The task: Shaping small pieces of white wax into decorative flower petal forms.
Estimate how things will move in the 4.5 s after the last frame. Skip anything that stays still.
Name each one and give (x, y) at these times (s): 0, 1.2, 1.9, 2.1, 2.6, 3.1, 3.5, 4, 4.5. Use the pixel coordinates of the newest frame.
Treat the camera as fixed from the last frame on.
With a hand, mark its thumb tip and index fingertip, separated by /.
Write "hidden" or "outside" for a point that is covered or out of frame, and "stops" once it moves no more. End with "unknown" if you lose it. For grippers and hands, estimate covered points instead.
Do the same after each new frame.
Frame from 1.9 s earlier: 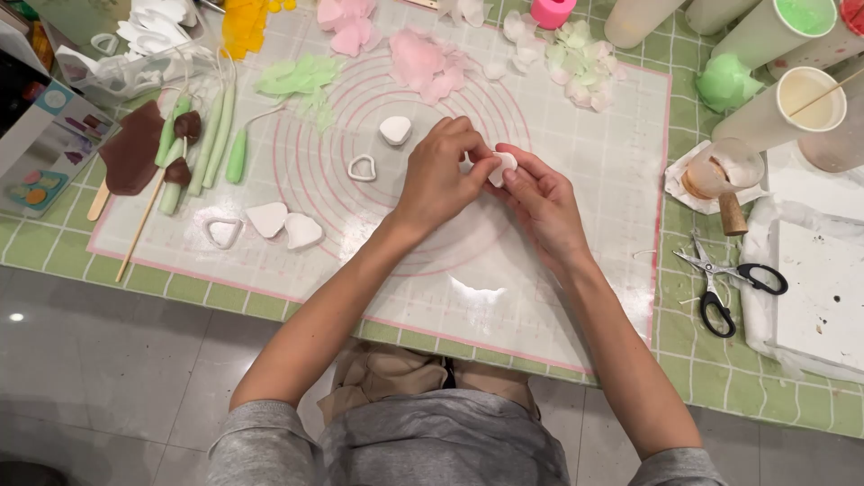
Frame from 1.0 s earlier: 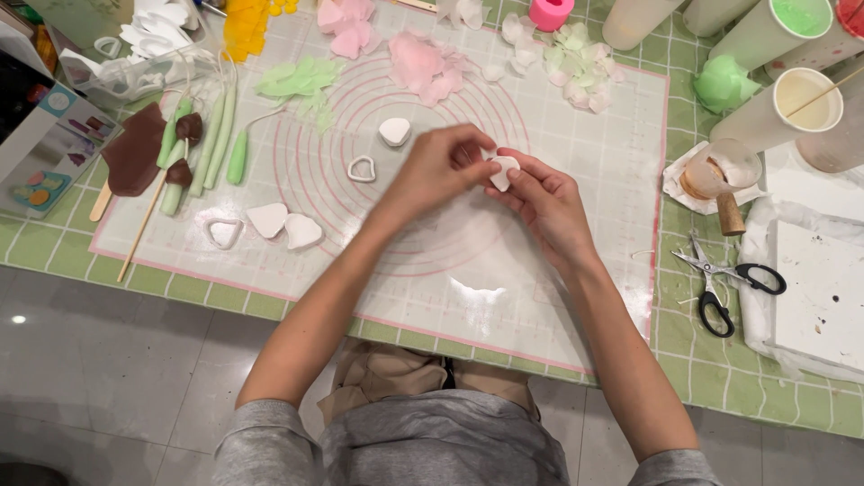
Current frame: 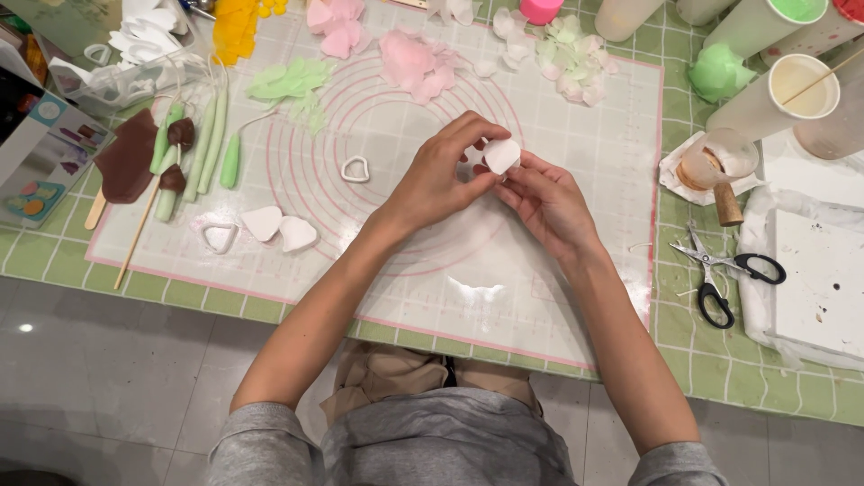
white concave petal mold half: (506, 170) (513, 165) (494, 163) (493, 164) (493, 164) (499, 159) (493, 170) (485, 178) (494, 171)
white domed petal mold half: (502, 154) (514, 154) (492, 155) (491, 155) (491, 156) (498, 148) (492, 161) (483, 168) (491, 162)
left hand: (493, 177)/(505, 138) (498, 159)/(502, 137) (494, 171)/(493, 149) (496, 172)/(493, 153) (494, 170)/(492, 155) (493, 173)/(495, 153) (491, 180)/(474, 170) stops
right hand: (513, 165)/(493, 147) (519, 160)/(515, 134) (504, 168)/(499, 147) (504, 170)/(501, 146) (506, 167)/(501, 150) (506, 168)/(510, 144) (503, 176)/(508, 158) (496, 181)/(494, 168) (507, 177)/(504, 160)

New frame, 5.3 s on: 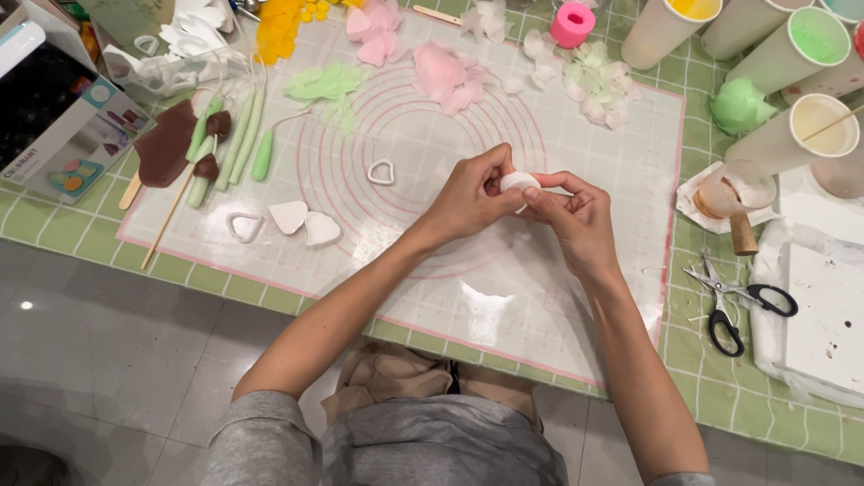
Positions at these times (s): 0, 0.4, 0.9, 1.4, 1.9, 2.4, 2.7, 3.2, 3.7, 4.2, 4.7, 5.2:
white concave petal mold half: (520, 192) (534, 187) (551, 172) (544, 174) (546, 174) (623, 161) (634, 167) (613, 193) (629, 205) (581, 216) hidden hidden
white domed petal mold half: (520, 182) (536, 175) (534, 169) (467, 158) (414, 149) stops
white petal outline cutter: (381, 173) (381, 173) (381, 173) (381, 173) (381, 173) (381, 173) (381, 173) (391, 188) (459, 197) (535, 199) stops
thin white wax petal: hidden hidden hidden (543, 174) (534, 181) (532, 160) (531, 148) (530, 129) stops
left hand: (523, 194)/(502, 188) (527, 185)/(523, 174) (535, 197)/(534, 158) (447, 163)/(432, 127) (523, 176)/(523, 169) (517, 100)/(513, 100) (513, 107)/(515, 107) (388, 182)/(380, 167) (462, 211)/(453, 185) (521, 212)/(523, 191) (521, 207)/(528, 189) (521, 206)/(518, 196)
right hand: (532, 192)/(526, 181) (546, 178)/(540, 170) (556, 181)/(552, 166) (558, 177)/(543, 154) (549, 182)/(541, 162) (644, 161)/(624, 137) (662, 164)/(633, 142) (630, 175)/(620, 168) (595, 187)/(592, 185) (548, 214)/(550, 191) (538, 216)/(544, 196) (533, 218)/(533, 205)

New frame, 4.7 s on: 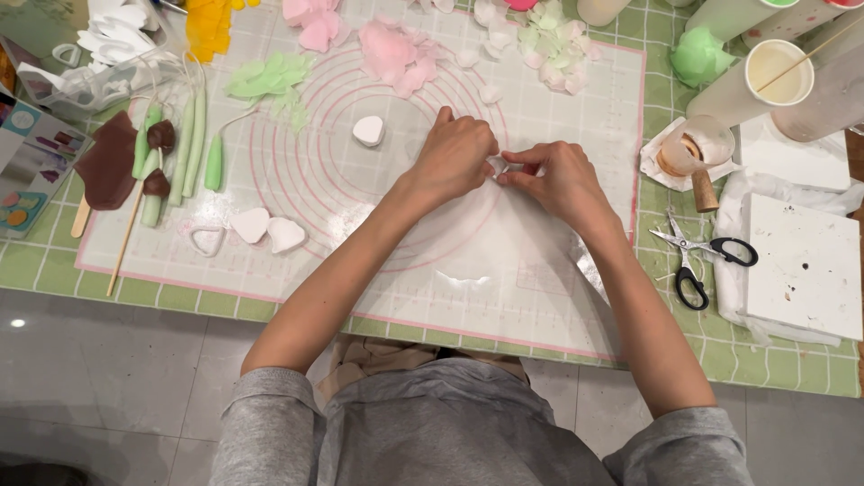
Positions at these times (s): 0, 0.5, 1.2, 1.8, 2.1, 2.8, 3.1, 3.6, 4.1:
left hand: (487, 174)/(491, 153) (487, 172)/(482, 162) (479, 162)/(476, 158) (491, 173)/(490, 156) (489, 170)/(491, 153) (481, 177)/(503, 138) (480, 176)/(505, 144) (471, 171)/(501, 139) (481, 170)/(497, 139)
right hand: (503, 181)/(507, 159) (499, 184)/(498, 170) (499, 173)/(503, 152) (500, 190)/(505, 149) (497, 190)/(505, 151) (497, 189)/(504, 152) (491, 185)/(504, 168) (490, 178)/(503, 177) (489, 180)/(496, 169)

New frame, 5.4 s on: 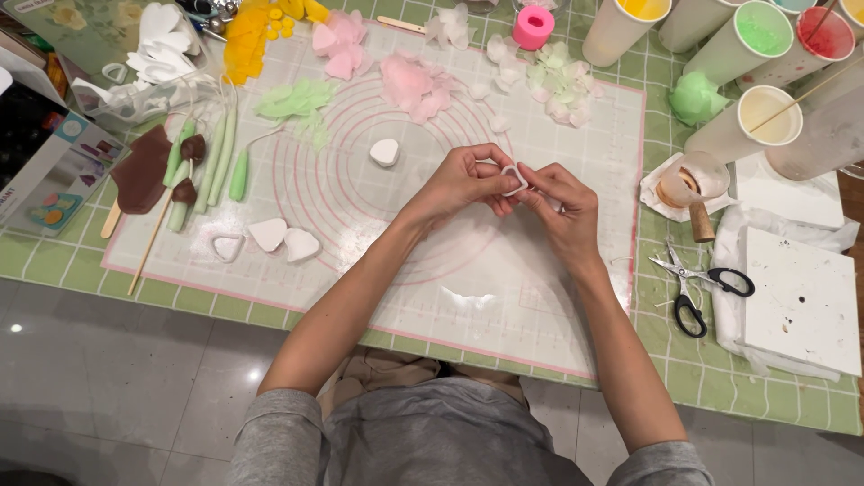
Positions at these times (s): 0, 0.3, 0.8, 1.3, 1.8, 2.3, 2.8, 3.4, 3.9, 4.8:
white concave petal mold half: hidden hidden (537, 207) (548, 202) (520, 191) (506, 190) (497, 193) (514, 186) stops
white domed petal mold half: (385, 151) (385, 151) (385, 151) (385, 151) (385, 151) (385, 151) (385, 151) (385, 151) (385, 151) (512, 176)
white petal outline cutter: (512, 180) (511, 177) (518, 178) (468, 163) (421, 150) stops
thin white wax petal: (512, 180) (514, 177) (523, 176) (542, 169) (502, 166) (507, 184) (498, 190) (514, 183) (509, 184) hidden
left hand: (514, 178)/(514, 174) (510, 177)/(510, 173) (509, 169)/(513, 164) (431, 146)/(436, 134) (491, 163)/(487, 166) (503, 191)/(494, 189) (497, 187)/(481, 187) (503, 187)/(499, 178) (499, 182)/(493, 171) (515, 204)/(517, 163)
right hand: (520, 194)/(522, 166) (522, 184)/(521, 163) (531, 178)/(525, 189) (549, 169)/(537, 176) (549, 173)/(515, 167) (523, 184)/(497, 179) (515, 188)/(492, 178) (515, 189)/(509, 170) (533, 179)/(510, 166) (537, 179)/(512, 165)

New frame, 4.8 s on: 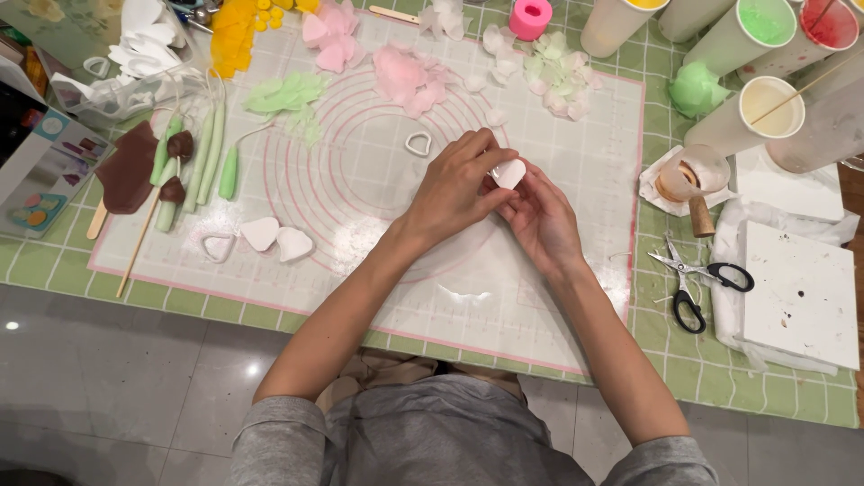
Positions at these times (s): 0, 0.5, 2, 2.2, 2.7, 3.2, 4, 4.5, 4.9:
white concave petal mold half: (510, 182) (531, 175) (521, 190) (523, 187) (519, 191) (514, 191) (533, 176) (527, 169) (533, 163)
white domed petal mold half: (508, 171) (529, 165) (517, 180) (518, 177) (516, 182) (511, 184) (530, 169) (511, 161) (374, 129)
left hand: (510, 199)/(513, 156) (517, 184)/(521, 140) (519, 186)/(517, 172) (518, 177)/(518, 168) (508, 174)/(519, 173) (510, 174)/(515, 173) (521, 187)/(514, 139) (515, 187)/(512, 154) (386, 148)/(365, 125)
right hand: (533, 172)/(507, 157) (537, 169)/(531, 148) (535, 177)/(531, 185) (536, 174)/(530, 182) (527, 182)/(533, 184) (516, 187)/(527, 187) (543, 170)/(545, 175) (538, 170)/(526, 168) (550, 167)/(525, 139)

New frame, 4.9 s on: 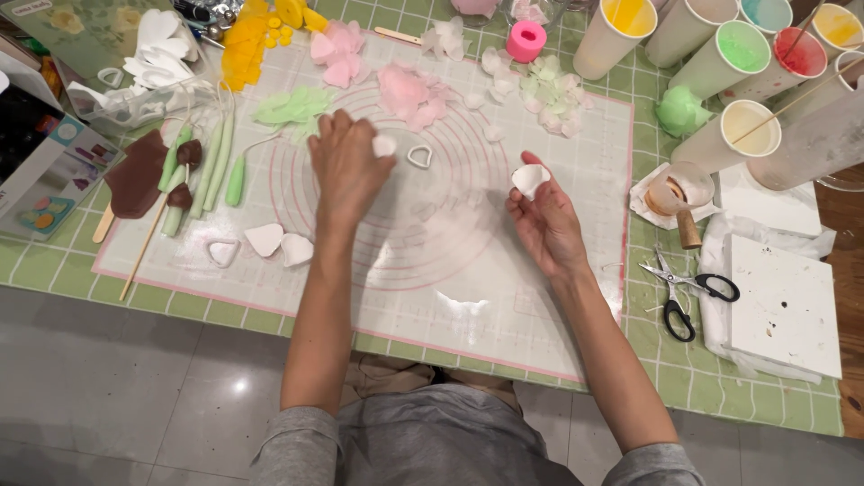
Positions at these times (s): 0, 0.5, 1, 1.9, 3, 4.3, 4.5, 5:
white concave petal mold half: (531, 180) (528, 182) (541, 172) (558, 186) (476, 222) (485, 217) (498, 216) (486, 229)
white domed petal mold half: (383, 144) (376, 160) stops
white petal outline cutter: (419, 157) (419, 157) (419, 157) (412, 174) (446, 229) (451, 217) stops
thin white wax petal: (529, 178) (521, 182) (502, 164) (483, 122) stops
left hand: (392, 163)/(373, 141) (503, 178)/(505, 171) (492, 163)/(486, 161) (427, 191)/(427, 159) (434, 233)/(434, 224) (443, 223)/(444, 210) (440, 229)/(442, 206) (447, 237)/(454, 211)
right hand: (547, 183)/(523, 158) (538, 185)/(520, 168) (552, 176)/(541, 160) (531, 177)/(527, 171) (450, 242)/(455, 225) (456, 232)/(463, 213) (465, 229)/(466, 192) (454, 255)/(458, 214)

